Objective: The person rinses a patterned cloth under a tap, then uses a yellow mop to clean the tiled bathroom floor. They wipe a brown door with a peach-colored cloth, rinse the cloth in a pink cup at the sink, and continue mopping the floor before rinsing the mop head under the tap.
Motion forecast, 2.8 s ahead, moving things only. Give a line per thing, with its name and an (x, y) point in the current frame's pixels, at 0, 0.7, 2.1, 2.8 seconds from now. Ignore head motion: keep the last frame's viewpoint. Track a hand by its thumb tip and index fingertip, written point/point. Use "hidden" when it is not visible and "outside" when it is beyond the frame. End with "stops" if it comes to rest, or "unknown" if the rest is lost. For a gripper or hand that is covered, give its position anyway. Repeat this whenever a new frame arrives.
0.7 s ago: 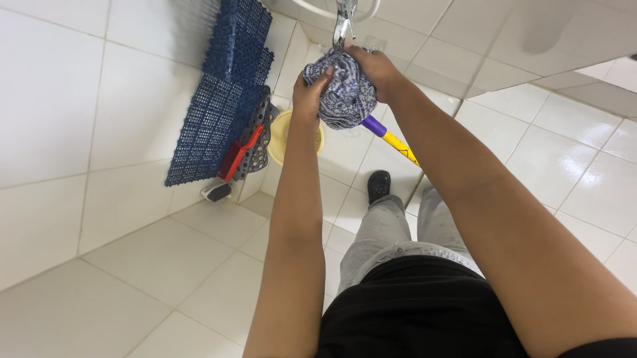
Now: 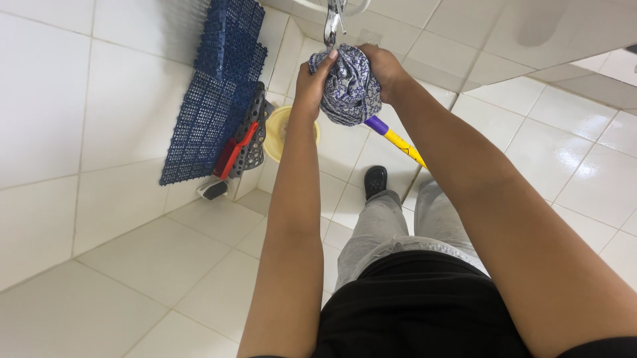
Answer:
yellow-handled mop with patterned cloth head: (349, 89) (356, 87) (334, 87) (340, 93)
left hand: (333, 54)/(331, 59) (338, 49)/(340, 53) (308, 61)/(304, 70) (318, 58)/(302, 58)
right hand: (357, 47)/(343, 56) (363, 32)/(369, 32) (326, 48)/(333, 57) (340, 52)/(344, 63)

